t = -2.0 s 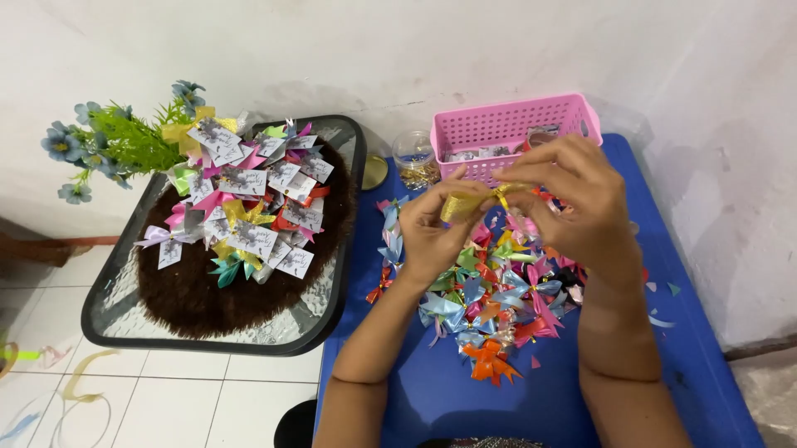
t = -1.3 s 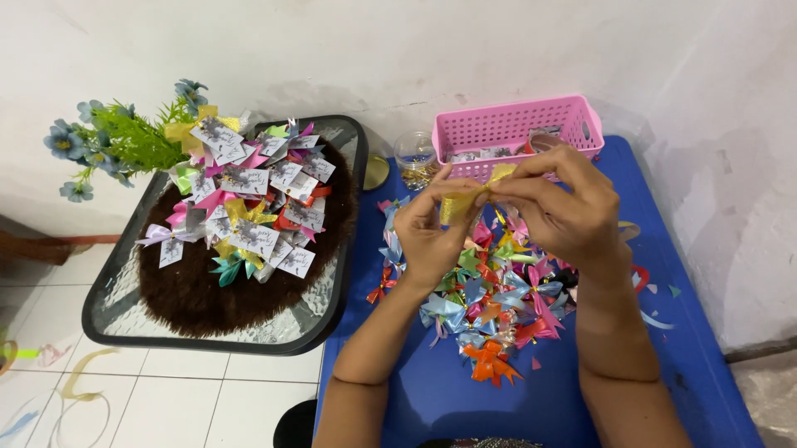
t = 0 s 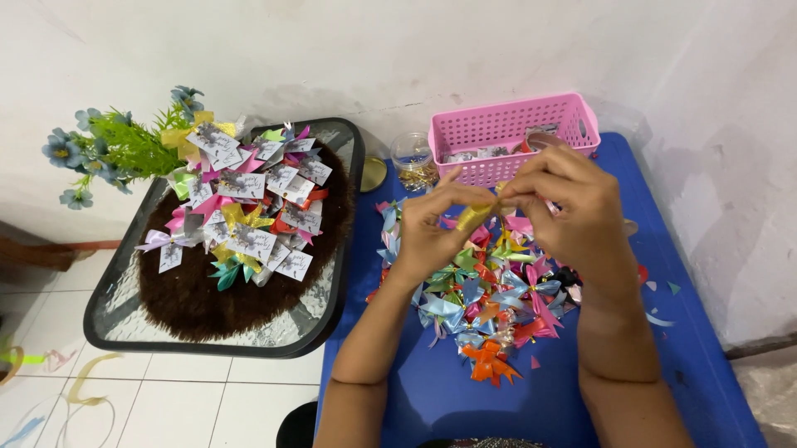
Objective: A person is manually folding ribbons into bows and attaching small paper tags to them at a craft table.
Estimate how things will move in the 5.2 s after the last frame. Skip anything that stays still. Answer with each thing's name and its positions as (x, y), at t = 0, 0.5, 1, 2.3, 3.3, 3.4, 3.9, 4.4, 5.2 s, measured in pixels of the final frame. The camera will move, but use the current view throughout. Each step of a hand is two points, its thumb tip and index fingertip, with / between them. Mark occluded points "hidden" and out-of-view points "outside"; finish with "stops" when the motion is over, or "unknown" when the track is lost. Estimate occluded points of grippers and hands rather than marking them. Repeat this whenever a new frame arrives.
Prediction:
gold ribbon bow: (483, 209) (474, 186) (471, 201) (478, 198) (483, 202) (481, 199) (476, 181) (474, 192) (458, 189)
left hand: (493, 210)/(492, 203) (479, 194)/(465, 191) (492, 206)/(482, 199) (491, 209)/(492, 203) (479, 203)/(475, 199) (476, 201)/(474, 196) (483, 199)/(478, 189) (482, 195)/(471, 186) (477, 191)/(471, 182)
right hand: (498, 189)/(503, 198) (492, 187)/(488, 204) (505, 174)/(495, 200) (490, 180)/(496, 189) (495, 203)/(497, 152) (493, 202)/(496, 148) (489, 194)/(508, 148) (486, 189)/(505, 162) (488, 170)/(473, 187)

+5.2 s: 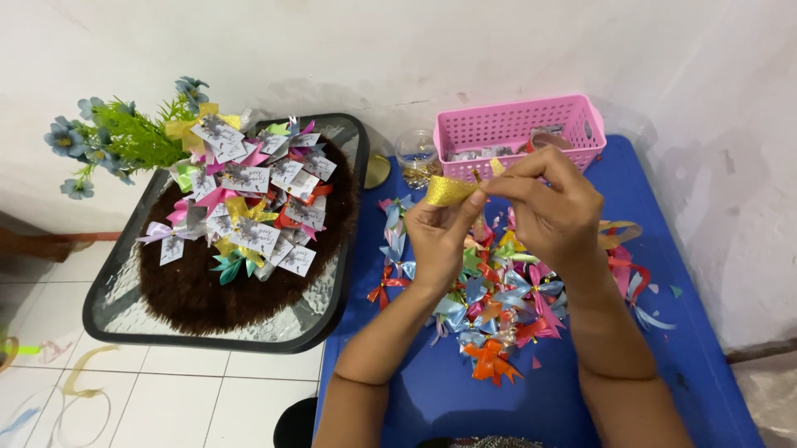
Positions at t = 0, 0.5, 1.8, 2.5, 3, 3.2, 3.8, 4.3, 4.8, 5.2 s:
gold ribbon bow: (467, 189) (476, 191) (483, 186) (466, 180) (469, 188) (473, 191) (469, 206) (456, 177) (481, 181) (485, 189)
left hand: (485, 192)/(480, 183) (495, 195)/(490, 188) (485, 189)/(476, 167) (465, 183)/(466, 181) (481, 187)/(475, 177) (484, 192)/(481, 179) (486, 197)/(488, 193) (467, 183)/(463, 175) (478, 190)/(474, 184) (485, 197)/(484, 194)
right hand: (498, 172)/(483, 187) (523, 168)/(490, 183) (497, 190)/(500, 162) (486, 171)/(496, 131) (502, 169)/(487, 185) (501, 171)/(488, 186) (490, 167)/(490, 181) (478, 187)/(473, 199) (481, 187)/(489, 180) (489, 188)/(500, 191)

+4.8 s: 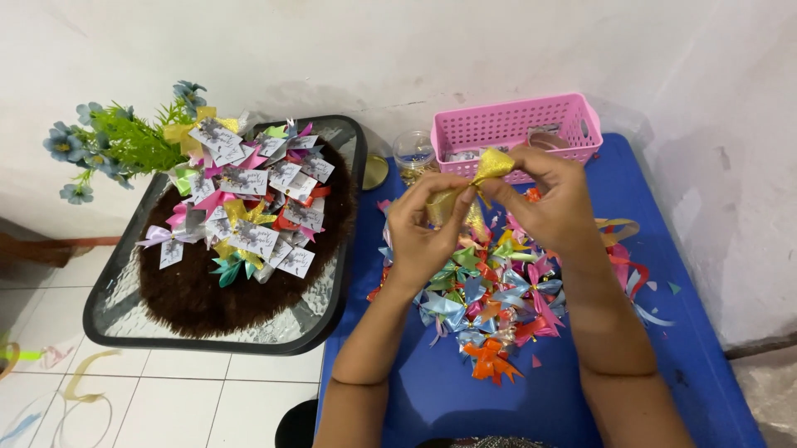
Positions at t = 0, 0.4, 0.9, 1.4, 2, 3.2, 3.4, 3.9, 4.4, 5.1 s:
gold ribbon bow: (477, 180) (481, 189) (475, 173) (460, 173) (436, 173) (456, 173) (451, 172) (462, 172) (475, 179) (471, 182)
left hand: (474, 190)/(469, 184) (481, 197)/(479, 194) (472, 182)/(469, 177) (466, 181)/(454, 178) (445, 171)/(433, 177) (468, 182)/(454, 180) (459, 177)/(447, 172) (477, 178)/(462, 160) (481, 187)/(477, 181) (482, 191)/(476, 183)
right hand: (477, 187)/(484, 180) (485, 188)/(496, 191) (475, 191)/(493, 131) (470, 188)/(481, 126) (456, 193)/(467, 152) (460, 213)/(477, 139) (456, 212)/(468, 146) (477, 167)/(487, 166) (473, 179)/(485, 169) (473, 181)/(480, 176)

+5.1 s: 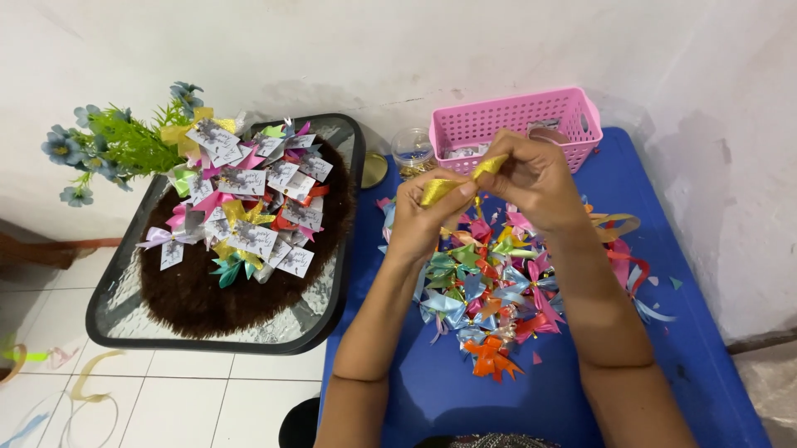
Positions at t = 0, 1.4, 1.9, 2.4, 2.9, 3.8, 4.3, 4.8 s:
gold ribbon bow: (468, 179) (457, 164) (451, 162) (440, 156) (438, 155) (415, 153) (421, 159) (439, 167)
small printed paper tag: hidden hidden hidden (485, 129) (484, 113) (473, 177) (458, 170) (469, 169)
left hand: (479, 188)/(473, 180) (463, 176)/(457, 161) (459, 172)/(450, 158) (446, 166)/(436, 153) (439, 165)/(437, 154) (416, 159)/(403, 148) (429, 166)/(422, 155) (449, 180)/(440, 160)
right hand: (470, 178)/(477, 173) (478, 147)/(482, 146) (477, 157)/(480, 148) (494, 125)/(489, 121) (490, 110)/(492, 109) (480, 184)/(499, 142) (469, 175)/(480, 147) (479, 168)/(493, 140)

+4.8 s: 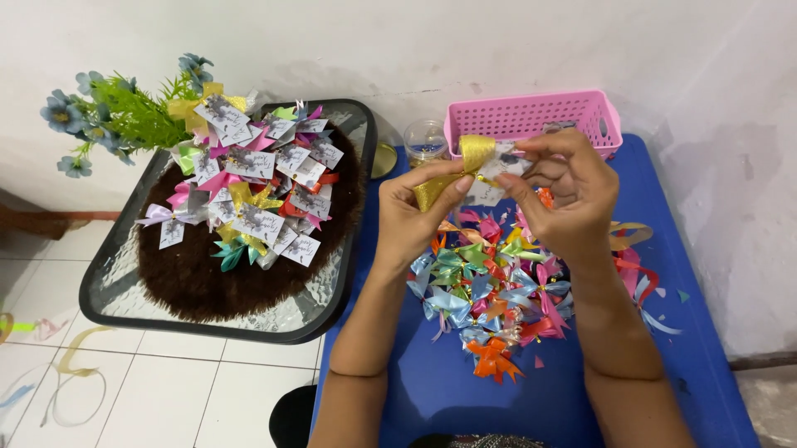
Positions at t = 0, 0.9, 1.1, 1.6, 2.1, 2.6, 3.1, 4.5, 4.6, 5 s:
gold ribbon bow: (464, 168) (452, 153) (462, 154) (477, 158) (461, 155) (457, 153) (441, 150) (487, 159) (488, 159) (470, 193)
small printed paper tag: (497, 173) (560, 109) hidden hidden hidden hidden hidden hidden hidden hidden
small printed paper tag: hidden hidden hidden hidden hidden (539, 149) (496, 179) (504, 179) (504, 182) (505, 211)
left hand: (475, 182)/(466, 161) (452, 170)/(449, 152) (468, 171)/(462, 151) (482, 173)/(480, 154) (466, 168)/(461, 148) (461, 164)/(460, 149) (446, 163)/(446, 147) (491, 182)/(488, 162) (489, 178)/(488, 162) (500, 191)/(501, 177)
right hand: (507, 173)/(525, 145) (565, 101)/(563, 86) (521, 127)/(512, 119) (482, 145)/(488, 152) (478, 134)/(477, 132) (547, 146)/(553, 129) (512, 232)/(511, 173) (502, 164)/(510, 166) (498, 165)/(503, 162) (492, 169)/(498, 180)

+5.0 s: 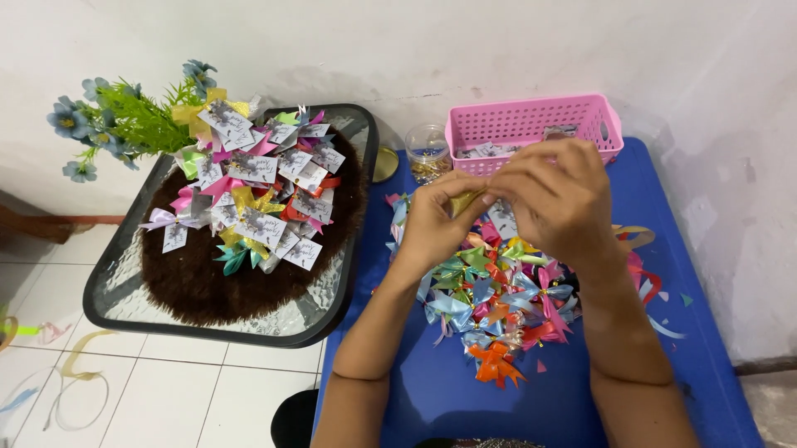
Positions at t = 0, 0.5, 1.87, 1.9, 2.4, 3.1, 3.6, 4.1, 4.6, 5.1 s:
gold ribbon bow: (468, 200) (479, 191) (379, 184) (363, 187) (193, 97) (207, 94) stops
small printed paper tag: (503, 218) (509, 211) (407, 207) (392, 207) (211, 112) (231, 106) stops
pink ribbon bow: hidden hidden hidden hidden hidden (488, 231) (488, 231) (500, 190) (517, 160) (498, 173)
left hand: (498, 197)/(500, 184) (509, 189)/(494, 183) (397, 129)/(420, 126) (399, 128)/(421, 126) (416, 140)/(419, 144) (424, 139)/(432, 141) (439, 143)/(446, 148) (459, 149)/(466, 153) (505, 194)/(501, 153) (499, 183)/(496, 176)
right hand: (490, 176)/(496, 188) (502, 173)/(500, 177) (423, 203)/(435, 186) (404, 204)/(415, 191) (236, 127)/(224, 120) (416, 138)/(411, 133) (497, 215)/(491, 209) (512, 201)/(500, 178) (530, 181)/(519, 150) (524, 204)/(517, 161)

